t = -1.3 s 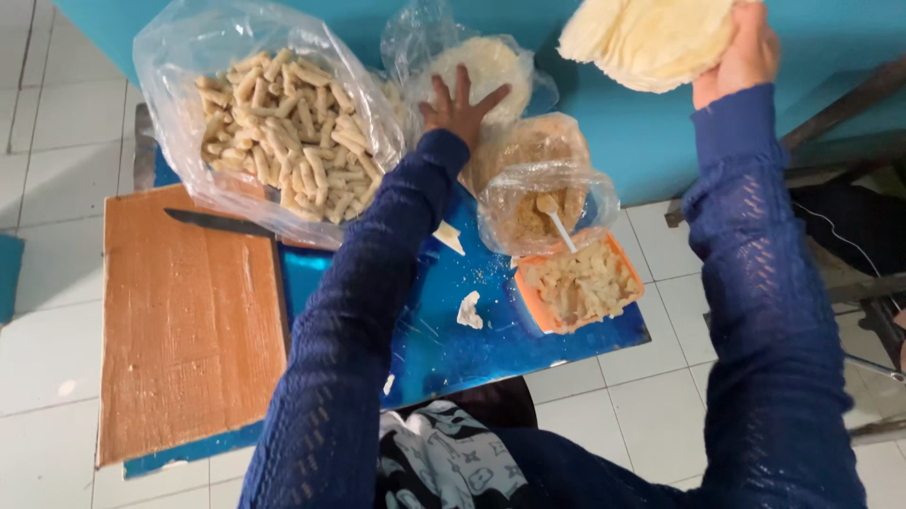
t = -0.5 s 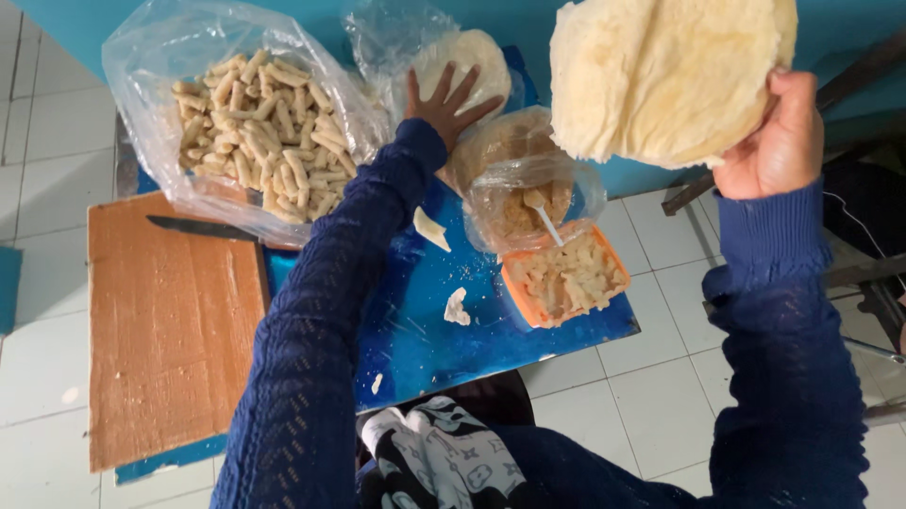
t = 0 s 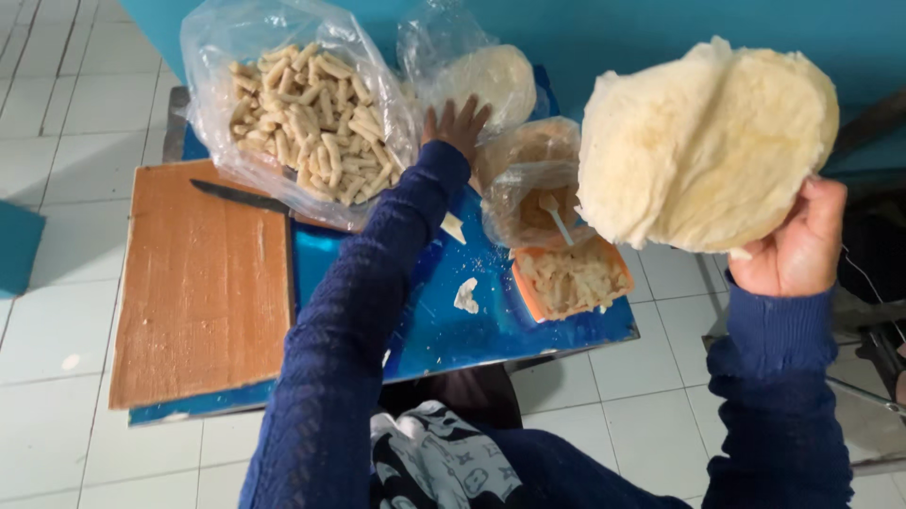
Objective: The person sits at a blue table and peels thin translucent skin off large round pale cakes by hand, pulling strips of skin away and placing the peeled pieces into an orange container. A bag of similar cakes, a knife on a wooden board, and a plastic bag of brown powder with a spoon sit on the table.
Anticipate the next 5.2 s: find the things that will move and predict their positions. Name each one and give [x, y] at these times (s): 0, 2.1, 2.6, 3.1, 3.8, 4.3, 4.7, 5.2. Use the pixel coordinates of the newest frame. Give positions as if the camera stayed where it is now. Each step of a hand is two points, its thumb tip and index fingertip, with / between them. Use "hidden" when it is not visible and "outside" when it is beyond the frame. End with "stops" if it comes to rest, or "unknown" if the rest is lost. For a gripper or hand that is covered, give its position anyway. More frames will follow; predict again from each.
stack of round pale wrappers: [705, 147] [131, 393] [167, 402] [266, 451] outside [296, 457] [245, 497] [245, 497]
thin round wrapper sheet: hidden hidden hidden hidden [332, 400] [378, 263] [332, 339] [342, 343]
clear plastic bag of wrappers: [478, 82] hidden [448, 141] [422, 206] stops
left hand: [483, 135]/[499, 91] [134, 391]/[197, 322] [168, 375]/[221, 312] [303, 373]/[262, 317] [312, 408]/[362, 367] [362, 366]/[346, 317] [268, 357]/[337, 320] [322, 376]/[363, 334]

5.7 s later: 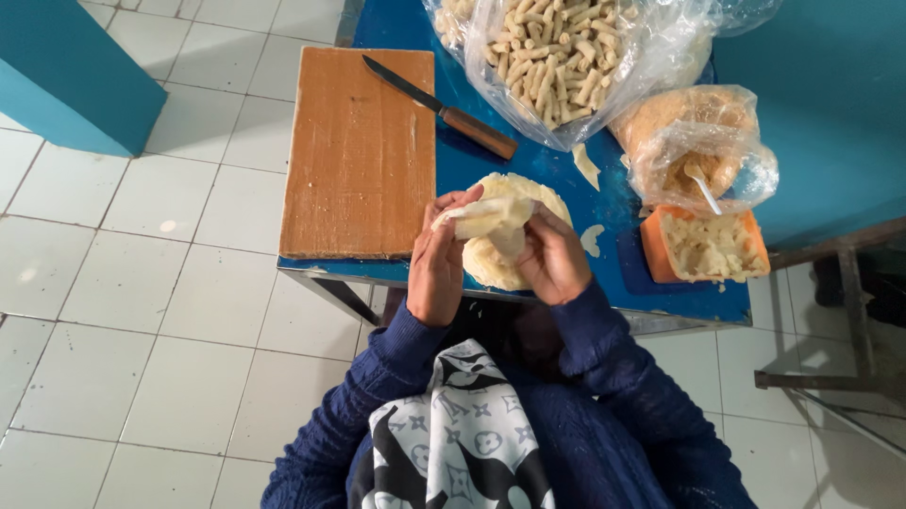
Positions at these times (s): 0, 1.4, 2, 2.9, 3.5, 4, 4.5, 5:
stack of round pale wrappers: [517, 240] [517, 240] [517, 240] [517, 240] [517, 240] [459, 237] [467, 229] [358, 252]
knife with wooden handle: [440, 109] [440, 109] [440, 109] [440, 109] [509, 136] [558, 196] [669, 132] [464, 140]
wooden cutting board: [361, 151] [361, 151] [361, 151] [361, 151] [356, 148] [366, 157] [381, 182] [427, 165]
thin round wrapper sheet: [488, 219] [475, 165] [395, 190] hidden hidden hidden hidden hidden
thin round wrapper sheet: hidden [366, 207] [300, 178] [389, 189] [380, 200] stops
left hand: [450, 218]/[478, 193] [296, 200]/[309, 206] [239, 156]/[247, 137] [350, 162]/[330, 147] [307, 156]/[282, 125] [324, 175]/[293, 141] [423, 243]/[381, 198] [352, 252]/[358, 208]
right hand: [532, 213]/[515, 199] [527, 144]/[503, 136] [390, 256]/[375, 208] [420, 155]/[420, 130] [520, 193]/[538, 159] [532, 234]/[537, 193] [603, 200]/[615, 166] [447, 178]/[436, 153]

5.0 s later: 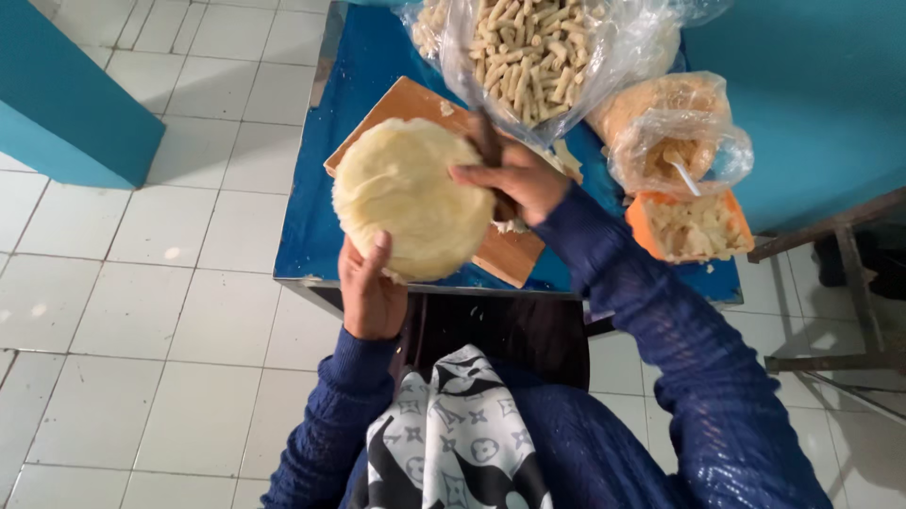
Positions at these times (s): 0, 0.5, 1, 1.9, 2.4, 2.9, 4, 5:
stack of round pale wrappers: [413, 198] [371, 215] [465, 187] [532, 158] [534, 154] [541, 158] [522, 189] [406, 222]
knife with wooden handle: [481, 124] [410, 119] [451, 79] stops
thin round wrapper sheet: hidden hidden hidden hidden hidden hidden [535, 222] [548, 154]
left hand: [375, 244]/[377, 202] [333, 260]/[328, 226] [410, 237]/[417, 202] [516, 235]/[482, 188] [538, 261]/[483, 200] [531, 253]/[489, 207] [482, 226]/[462, 198] [315, 253]/[355, 215]
right hand: [466, 165]/[452, 143] [401, 157]/[408, 104] [521, 202]/[517, 170] [521, 231]/[525, 221] [526, 228]/[537, 220] [514, 222]/[531, 201] [557, 218]/[529, 203] [548, 206]/[529, 182]

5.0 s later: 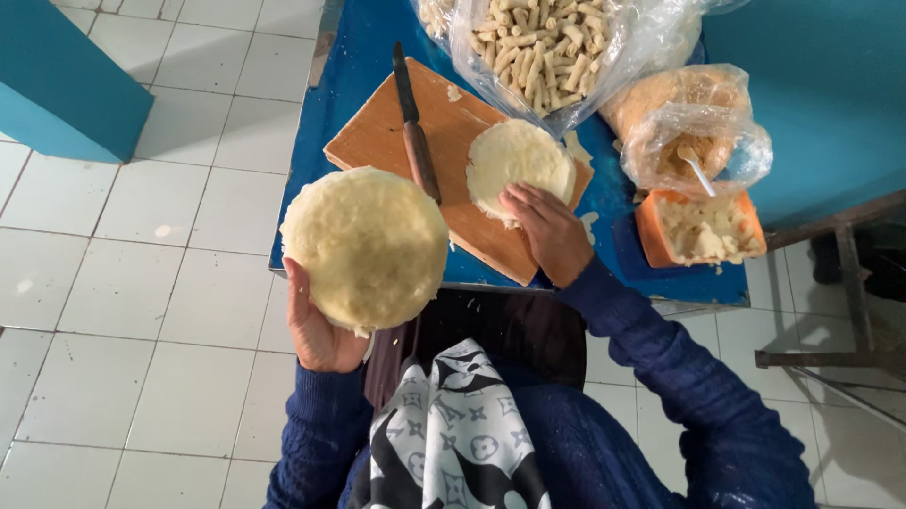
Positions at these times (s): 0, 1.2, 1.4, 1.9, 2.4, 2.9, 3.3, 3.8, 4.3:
stack of round pale wrappers: [365, 247] [358, 253] [366, 251] [477, 187] [496, 195] [505, 202] [504, 204] [495, 164] [479, 178]
thin round wrapper sheet: [520, 170] [517, 175] [533, 185] [561, 157] stops
left hand: [285, 263]/[328, 223] [275, 270]/[321, 229] [286, 265]/[329, 225] [400, 186]/[444, 160] [481, 228]/[485, 180] [459, 216]/[474, 166] [492, 245]/[466, 158] [489, 220]/[479, 158] [476, 198]/[468, 149]
right hand: [522, 216]/[504, 192] [546, 169]/[569, 141] [565, 184]/[585, 149] [479, 262]/[480, 227] [510, 223]/[508, 222] [517, 233]/[509, 230] [522, 213]/[522, 210] [497, 184]/[499, 184] [492, 187]/[506, 175]

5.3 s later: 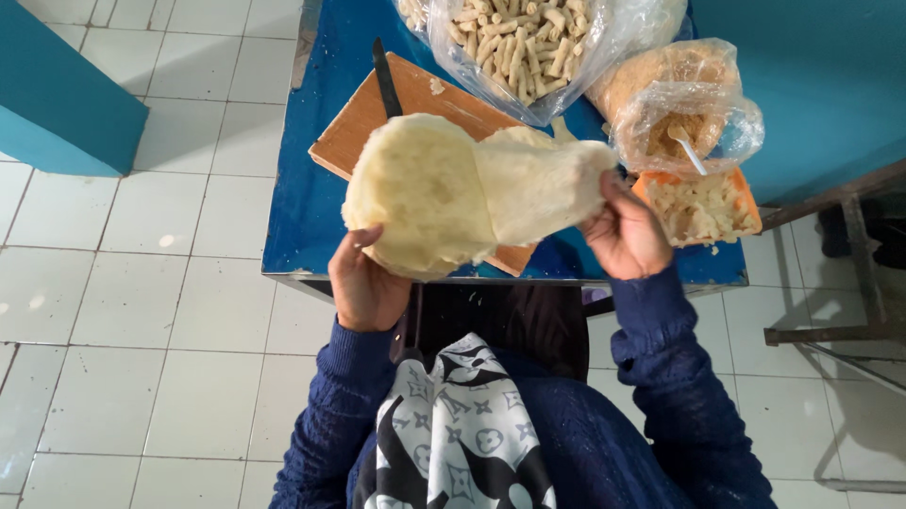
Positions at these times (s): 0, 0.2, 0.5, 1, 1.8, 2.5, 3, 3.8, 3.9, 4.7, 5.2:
stack of round pale wrappers: [419, 195] [396, 195] [413, 175] [394, 162] [355, 224] [477, 173] [484, 172] [464, 175] [466, 169] [444, 188] [408, 199]
thin round wrapper sheet: [545, 189] [549, 177] [495, 213] [511, 228] [526, 160] [555, 133] stops
thin round wrapper sheet: hidden hidden hidden hidden hidden hidden hidden [498, 177] [503, 170] [515, 179] [576, 160]
left hand: [373, 228]/[391, 188] [351, 238]/[366, 195] [357, 219]/[376, 168] [325, 207]/[352, 153] [296, 270]/[311, 226] [414, 200]/[459, 170] [473, 220]/[466, 174] [477, 217]/[441, 168] [486, 223]/[448, 168] [421, 217]/[412, 180] [356, 223]/[370, 190]
right hand: [612, 176]/[596, 165] [651, 157]/[635, 140] [568, 177]/[543, 153] [543, 214]/[509, 199] [542, 184]/[519, 163] [474, 237]/[487, 195] [500, 221]/[503, 215] [527, 167]/[506, 164] [491, 183]/[507, 166] [547, 165]/[522, 161] [643, 127]/[621, 124]

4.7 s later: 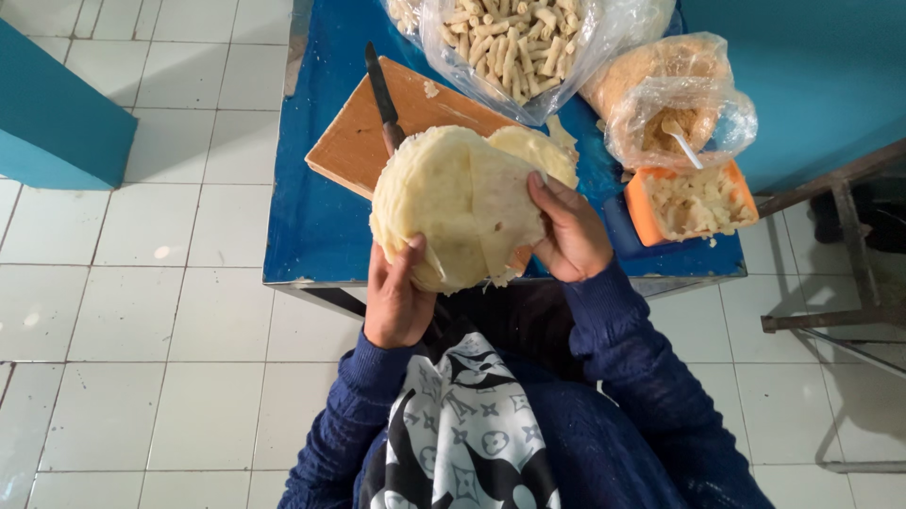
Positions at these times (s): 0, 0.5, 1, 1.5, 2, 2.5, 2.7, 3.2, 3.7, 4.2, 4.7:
stack of round pale wrappers: [436, 209] [400, 222] [359, 218] [419, 198] [454, 199] [466, 204] [468, 205] [475, 208] [487, 204] [496, 209] [501, 205]
thin round wrapper sheet: [507, 201] [568, 179] [520, 165] [541, 170] [541, 170] [541, 170] [541, 170] [541, 170] hidden hidden hidden
left hand: [414, 241]/[404, 201] [348, 250]/[361, 213] [312, 252]/[316, 212] [385, 228]/[382, 191] [438, 232]/[420, 185] [455, 241]/[437, 189] [459, 242]/[437, 187] [456, 233]/[449, 191] [455, 226]/[455, 185] [469, 224]/[474, 183] [478, 239]/[469, 164]
right hand: [539, 182]/[514, 178] [634, 141]/[612, 138] [509, 211]/[493, 187] [492, 219]/[490, 189] [471, 236]/[467, 239] [506, 213]/[502, 222] [504, 220]/[498, 226] [498, 246]/[494, 236] [498, 269]/[502, 253] [507, 252]/[501, 243] [513, 254]/[499, 235]

